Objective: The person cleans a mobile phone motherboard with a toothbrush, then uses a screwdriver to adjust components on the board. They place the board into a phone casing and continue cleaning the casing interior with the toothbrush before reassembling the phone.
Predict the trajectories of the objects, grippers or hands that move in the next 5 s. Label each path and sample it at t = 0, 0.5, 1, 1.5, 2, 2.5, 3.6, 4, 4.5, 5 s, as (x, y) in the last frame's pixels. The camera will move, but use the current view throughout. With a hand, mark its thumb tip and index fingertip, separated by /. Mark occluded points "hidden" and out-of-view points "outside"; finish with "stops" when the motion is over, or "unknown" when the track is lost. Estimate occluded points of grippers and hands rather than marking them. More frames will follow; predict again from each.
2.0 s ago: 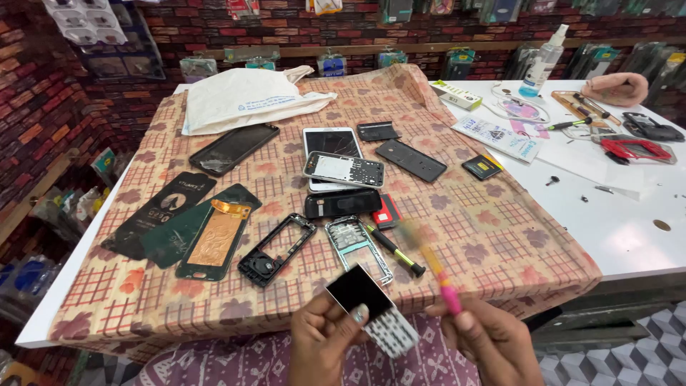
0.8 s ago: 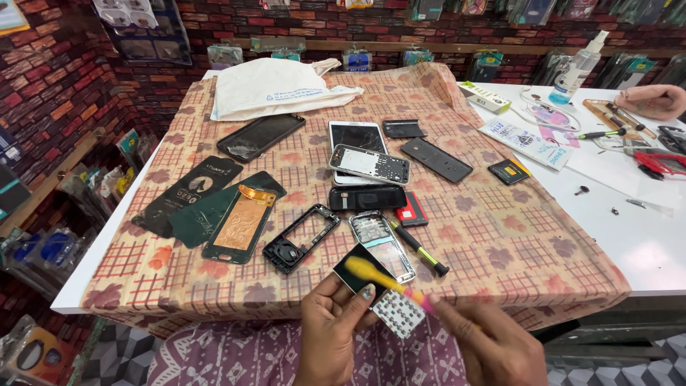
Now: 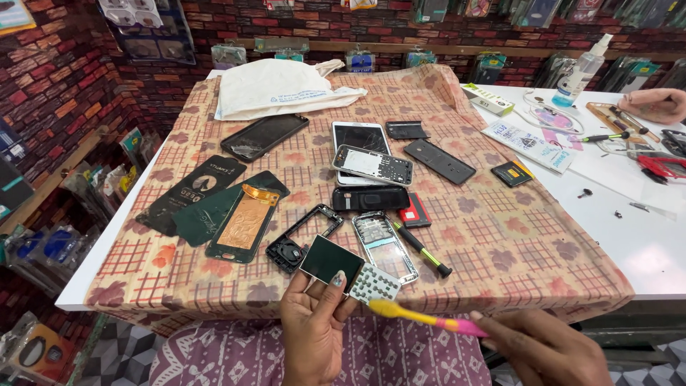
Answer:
phone motherboard with screen and keypad: (350, 273) (358, 276) (360, 279) (367, 300) (373, 293) (374, 293) (436, 330) (435, 306) (422, 298) (390, 293)
yellow and pink toothbrush: (456, 325) (443, 321) (485, 296) (465, 319) (457, 318) (499, 298) (449, 356) (428, 380) (437, 379) (486, 294)
left hand: (339, 279)/(333, 257) (348, 282)/(341, 258) (350, 282)/(349, 259) (354, 298)/(350, 277) (359, 291)/(355, 269) (364, 296)/(362, 280) (414, 327)/(414, 295) (420, 334)/(425, 314) (405, 308)/(413, 296) (368, 289)/(379, 279)
right hand: (494, 341)/(477, 314) (472, 332)/(456, 307) (514, 314)/(506, 291) (489, 344)/(481, 313) (489, 346)/(473, 315) (519, 331)/(511, 303) (441, 357)/(442, 344) (439, 324)/(435, 316) (423, 335)/(431, 312) (515, 315)/(506, 299)

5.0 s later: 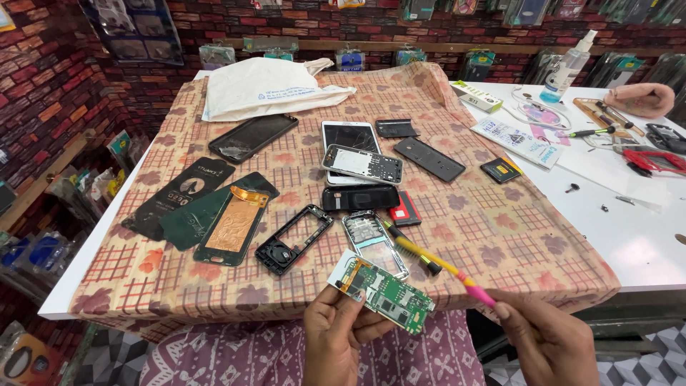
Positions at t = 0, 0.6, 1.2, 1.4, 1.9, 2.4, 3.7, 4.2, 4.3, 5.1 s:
phone motherboard with screen and keypad: (381, 292) (373, 286) (363, 278) (362, 277) (356, 273) (346, 268) (346, 277) (343, 275) stops
yellow and pink toothbrush: (476, 291) (443, 324) (457, 301) (452, 308) (453, 319) (453, 318) (456, 327) (456, 324) (456, 323) (457, 316)
left hand: (358, 289)/(370, 279) (358, 289)/(362, 275) (352, 285)/(356, 271) (351, 286)/(354, 271) (346, 284)/(346, 266) (334, 281)/(335, 263) (323, 288)/(338, 275) stops
right hand: (505, 311)/(495, 296) (478, 336)/(474, 312) (486, 328)/(482, 304) (482, 330)/(480, 309) (483, 335)/(477, 310) (485, 337)/(484, 315) (476, 345)/(474, 319) (474, 338)/(475, 317) (475, 339)/(476, 318) (481, 333)/(480, 311)

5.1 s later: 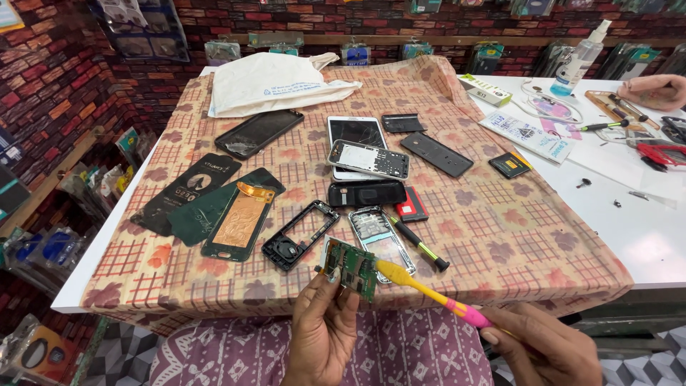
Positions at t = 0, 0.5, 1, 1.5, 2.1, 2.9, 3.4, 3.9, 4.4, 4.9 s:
phone motherboard with screen and keypad: (349, 267) (338, 262) (343, 265) (343, 265) (397, 289) (399, 290) (409, 294) (364, 272) (358, 269) (364, 269)
yellow and pink toothbrush: (465, 312) (466, 305) (435, 310) (423, 310) (456, 286) (447, 287) (453, 274) (484, 226) (466, 224) (463, 223)
left hand: (329, 278)/(338, 271) (326, 277)/(323, 263) (334, 278)/(331, 265) (336, 281)/(330, 260) (385, 294)/(385, 274) (392, 297)/(389, 270) (398, 303)/(398, 277) (355, 283)/(353, 258) stops
right hand: (490, 329)/(488, 307) (497, 328)/(492, 301) (461, 332)/(461, 303) (449, 327)/(450, 302) (449, 320)/(449, 295) (437, 308)/(441, 284) (436, 313)/(443, 294) (499, 247)/(504, 233) (483, 254)/(474, 228) (443, 268)/(451, 253)

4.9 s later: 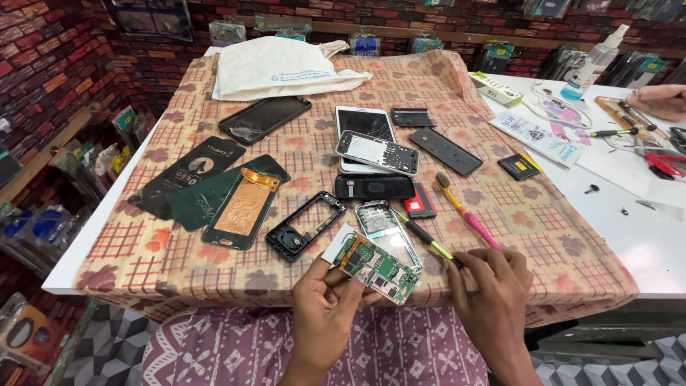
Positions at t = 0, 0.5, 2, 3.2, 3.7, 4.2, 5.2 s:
black and green screwdriver: (431, 241) (517, 271) (506, 323) (455, 334) (476, 340) (478, 339) (477, 352)
left hand: (361, 274)/(361, 250) (363, 273)/(360, 249) (364, 272)/(361, 250) (366, 276)/(364, 257) (363, 273)/(361, 256) (358, 272)/(358, 258) (342, 274)/(344, 250)
right hand: (449, 266)/(459, 252) (550, 273)/(560, 263) (511, 310)/(508, 301) (454, 327)/(454, 310) (461, 324)/(455, 303) (463, 321)/(453, 301) (467, 344)/(460, 318)

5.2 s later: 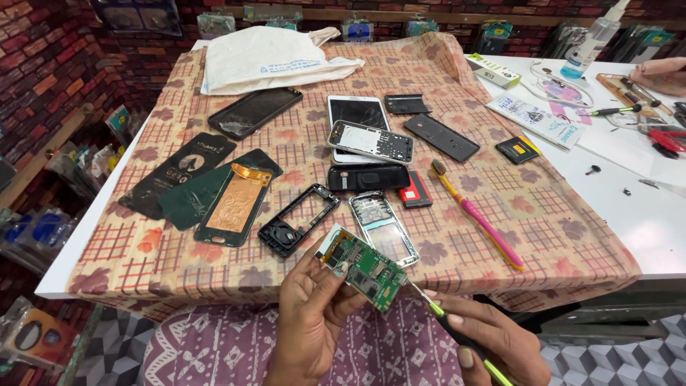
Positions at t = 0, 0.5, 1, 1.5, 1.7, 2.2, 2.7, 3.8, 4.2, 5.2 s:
phone motherboard with screen and keypad: (360, 267) (361, 265) (358, 266) (359, 265) (357, 263) (359, 262) (360, 263) (357, 264) (354, 261) (351, 256)
black and green screwdriver: (472, 345) (472, 349) (468, 352) (484, 346) (490, 339) (487, 335) (492, 335) (492, 330) (464, 345) (476, 292)
left hand: (336, 269)/(337, 243) (335, 268)/(331, 241) (334, 266)/(336, 239) (341, 266)/(330, 232) (342, 270)/(322, 230) (344, 268)/(324, 228) (346, 266)/(325, 225) (340, 266)/(325, 227) (338, 264)/(323, 228) (336, 264)/(312, 222)
right hand: (463, 336)/(455, 310) (461, 334)/(454, 313) (451, 336)/(449, 316) (471, 333)/(460, 308) (478, 326)/(463, 304) (475, 322)/(463, 300) (475, 319)/(470, 296) (474, 324)/(473, 299) (438, 340)/(452, 311) (476, 290)/(456, 277)

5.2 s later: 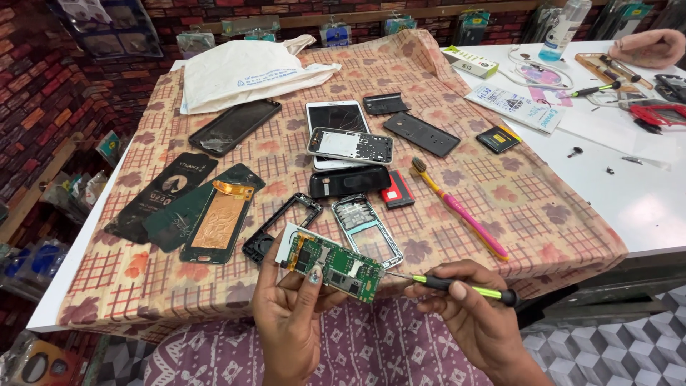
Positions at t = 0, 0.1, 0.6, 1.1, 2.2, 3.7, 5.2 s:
phone motherboard with screen and keypad: (330, 263) (330, 262) (327, 262) (326, 263) (335, 265) (331, 262) (365, 271)
black and green screwdriver: (459, 286) (455, 281) (452, 285) (463, 305) (472, 319) (455, 283) (437, 320)
left hand: (315, 272)/(290, 232) (314, 273)/(289, 232) (312, 272)/(287, 232) (316, 274)/(281, 227) (318, 275)/(294, 232) (317, 272)/(297, 234) (357, 283)/(331, 234)
right hand: (458, 284)/(438, 273) (458, 277)/(436, 269) (455, 283)/(435, 268) (456, 305)/(444, 286) (468, 315)/(454, 300) (463, 276)/(440, 273) (430, 316)/(429, 292)

